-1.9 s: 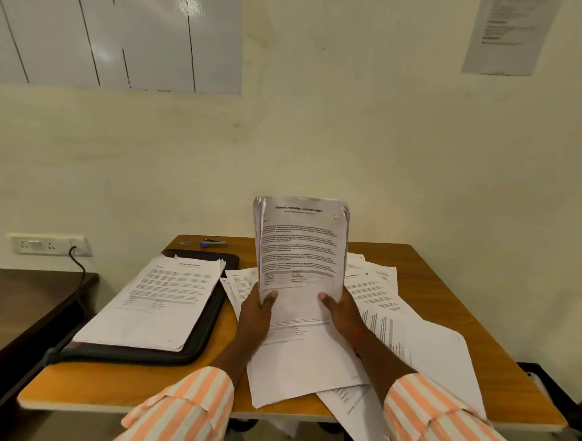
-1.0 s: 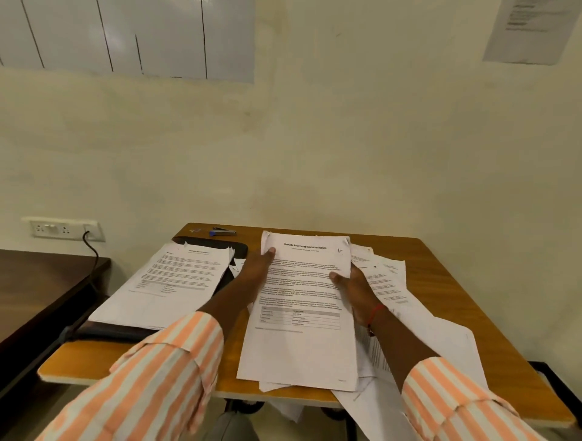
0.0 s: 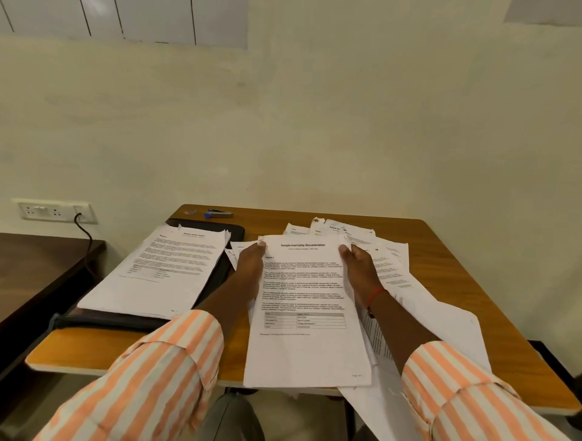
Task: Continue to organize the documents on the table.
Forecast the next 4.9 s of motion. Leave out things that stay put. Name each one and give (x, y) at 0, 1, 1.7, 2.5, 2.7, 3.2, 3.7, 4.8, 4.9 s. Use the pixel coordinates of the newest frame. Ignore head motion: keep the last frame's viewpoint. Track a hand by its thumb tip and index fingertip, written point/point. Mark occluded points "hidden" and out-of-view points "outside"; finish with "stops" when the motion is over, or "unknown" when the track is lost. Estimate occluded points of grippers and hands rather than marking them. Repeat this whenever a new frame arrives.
stack of printed documents: (306, 305) (313, 264) (303, 243) (295, 255) (295, 254) (301, 281) (298, 298) (305, 233) (306, 234)
left hand: (265, 244)/(273, 252) (280, 243)/(284, 252) (268, 245)/(272, 244) (244, 202)/(253, 209) (247, 201)/(257, 202) (261, 215)/(270, 217) (253, 228)/(262, 237) (266, 188)/(268, 188) (265, 187)/(269, 190)
right hand: (339, 244)/(333, 252) (349, 258)/(341, 256) (350, 278)/(344, 282) (348, 290)/(339, 285) (349, 290)/(340, 286) (336, 243)/(330, 248) (324, 241)/(327, 228) (332, 210)/(338, 197) (332, 209)/(338, 199)

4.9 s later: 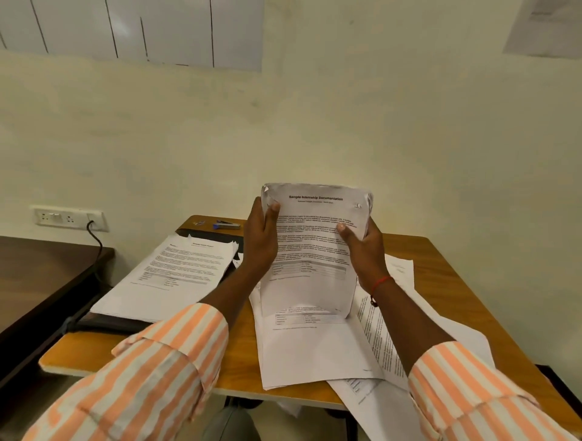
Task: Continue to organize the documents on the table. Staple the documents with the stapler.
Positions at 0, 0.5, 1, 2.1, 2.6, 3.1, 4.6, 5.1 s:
stack of printed documents: (313, 247) (306, 268) (292, 310) (269, 305) (270, 300) (273, 315) (286, 338) (289, 335)
small blue and silver stapler: (226, 225) (226, 225) (226, 225) (226, 223) (234, 215) (261, 241) (276, 257) (274, 260)
left hand: (275, 202)/(278, 204) (268, 207)/(271, 210) (270, 248)/(269, 249) (240, 250)/(244, 257) (240, 250)/(245, 256) (255, 244)/(259, 254) (268, 254)/(265, 259) (265, 259)/(262, 264)
right hand: (338, 224)/(344, 215) (332, 209)/(344, 203) (280, 241)/(290, 249) (232, 225)/(234, 220) (238, 219)/(239, 220) (259, 252)/(258, 244) (272, 264)/(279, 257) (270, 266)/(278, 259)

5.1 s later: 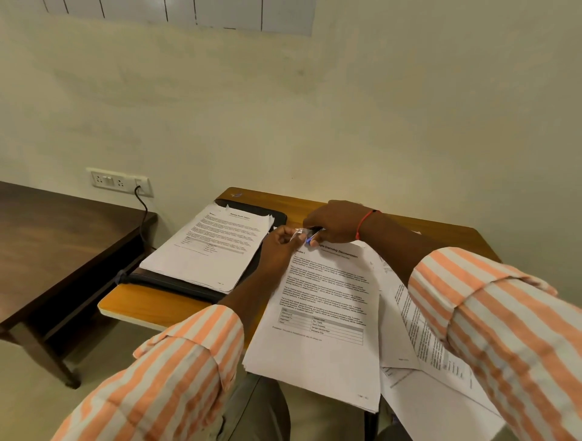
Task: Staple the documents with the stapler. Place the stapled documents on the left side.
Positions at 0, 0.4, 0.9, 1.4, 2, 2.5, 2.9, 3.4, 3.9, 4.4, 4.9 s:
stack of printed documents: (322, 311) (323, 311) (320, 297) (288, 283) (279, 272) (287, 275) (292, 272) (300, 256) (266, 238) (219, 243) (222, 244)
small blue and silver stapler: (315, 235) (312, 236) (316, 217) (291, 207) (255, 197) stops
left hand: (303, 234)/(299, 239) (301, 236)/(300, 239) (286, 230)/(286, 230) (266, 218)/(265, 221) (258, 223)/(260, 228) (258, 221)/(259, 228) (266, 212)/(266, 218) (283, 223)/(284, 225) (231, 225)/(228, 231) (187, 228)/(183, 224) (188, 226)/(184, 229)
right hand: (308, 241)/(316, 235) (307, 244)/(315, 238) (319, 223)/(317, 218) (293, 211)/(291, 205) (261, 196)/(260, 194) (272, 201)/(274, 201) (307, 214)/(308, 222) (326, 231)/(327, 222) (294, 235)/(296, 230) (247, 241)/(259, 231) (248, 246)/(267, 237)

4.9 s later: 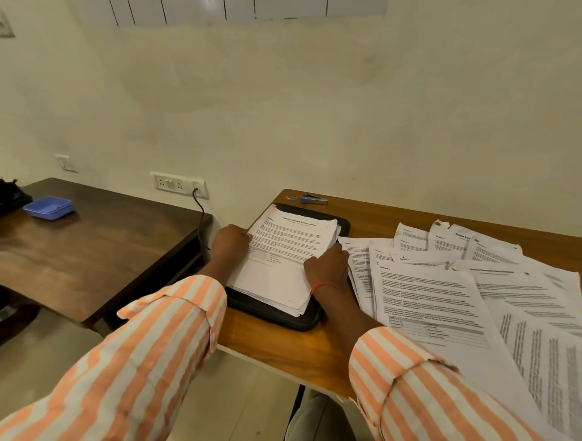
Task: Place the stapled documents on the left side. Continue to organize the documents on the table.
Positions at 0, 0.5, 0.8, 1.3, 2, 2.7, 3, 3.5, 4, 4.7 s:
printed title sheet with torn corner: (514, 293) (514, 293) (514, 293) (514, 293) (514, 293) (514, 293) (514, 293) (506, 300) (512, 255) (462, 231)
printed sheet with table: (435, 318) (435, 318) (435, 318) (435, 318) (423, 325) (414, 320) (410, 320) stops
left hand: (248, 234)/(244, 236) (242, 239)/(243, 236) (242, 239)/(240, 238) (336, 246)/(333, 243) (438, 294)/(407, 278) (424, 286)/(418, 273) (435, 285)/(430, 283) (448, 257)/(448, 260) (451, 239)/(445, 235) (407, 205)/(421, 224)
right hand: (312, 258)/(331, 248) (315, 257)/(324, 253) (314, 258)/(319, 255) (397, 266)/(395, 260) (476, 308)/(468, 302) (472, 299)/(471, 291) (468, 286)/(472, 288) (469, 284)/(477, 279) (564, 254)/(564, 253) (513, 229)/(514, 228)

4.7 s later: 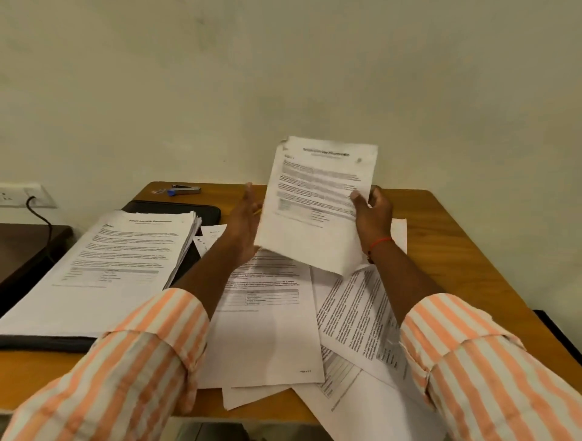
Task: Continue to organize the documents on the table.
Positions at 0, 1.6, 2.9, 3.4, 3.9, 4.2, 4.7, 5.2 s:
printed title sheet with torn corner: (316, 202) (282, 226) (285, 254) (281, 246) (282, 262) (284, 260) (284, 251) (283, 261)
printed sheet with table: (262, 305) (276, 304) (297, 273) (292, 271) stops
printed text sheet: (362, 318) (362, 318) (362, 318) (370, 308) (361, 233) (360, 229) (345, 267) (347, 272)
printed text sheet: (398, 236) (398, 236) (398, 236) (398, 236) (398, 236) (398, 236) (398, 236) (371, 247)
left hand: (252, 184)/(278, 201) (257, 221)/(252, 208) (261, 232)/(262, 227) (252, 227)/(253, 222) (258, 236)/(263, 229) (258, 235)/(262, 229) (254, 230)/(256, 225) (255, 239)/(256, 233)
right hand: (354, 193)/(355, 191) (336, 240)/(334, 249) (343, 218)/(335, 229) (359, 271)/(361, 258) (414, 214)/(413, 215) (410, 216)/(412, 218) (349, 231)/(355, 243) (365, 238)/(390, 239)

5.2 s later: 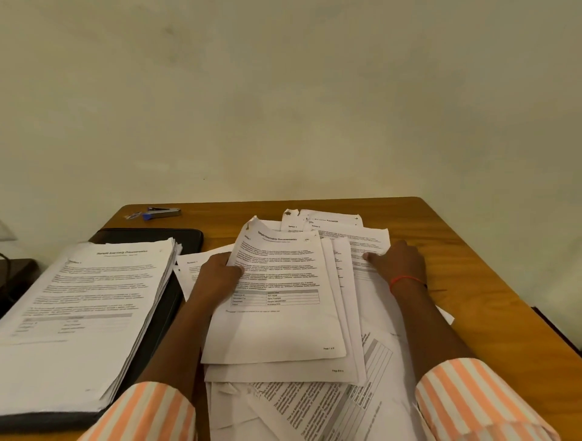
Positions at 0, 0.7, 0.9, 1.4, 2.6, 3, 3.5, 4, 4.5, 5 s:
printed title sheet with torn corner: (276, 289) (276, 289) (276, 288) (282, 273) (283, 259) (290, 270) (262, 235) (211, 223) (260, 276) (257, 283)
printed sheet with table: (291, 323) (291, 323) (291, 323) (291, 323) (291, 323) (291, 323) (291, 323) (280, 358) (336, 306) (345, 272)
printed text sheet: (368, 264) (365, 277) (360, 272) (422, 200) (350, 215) (283, 284) (264, 252) (209, 255) (258, 348) (251, 356)
left hand: (243, 265)/(244, 258) (244, 264)/(244, 259) (241, 262)/(243, 258) (244, 251)/(244, 247) (240, 244)/(242, 236) (248, 241)/(248, 234) (226, 235)/(220, 224) (177, 245)/(166, 232) (212, 278)/(213, 264) (212, 288)/(214, 273)
right hand: (361, 254)/(387, 253) (360, 247)/(368, 241) (352, 257)/(351, 249) (459, 224)/(466, 221) (367, 221)/(368, 213) (342, 223)/(319, 230) (333, 223)/(319, 236) (303, 296)/(329, 284) (344, 279)/(343, 284) (363, 263)/(356, 263)

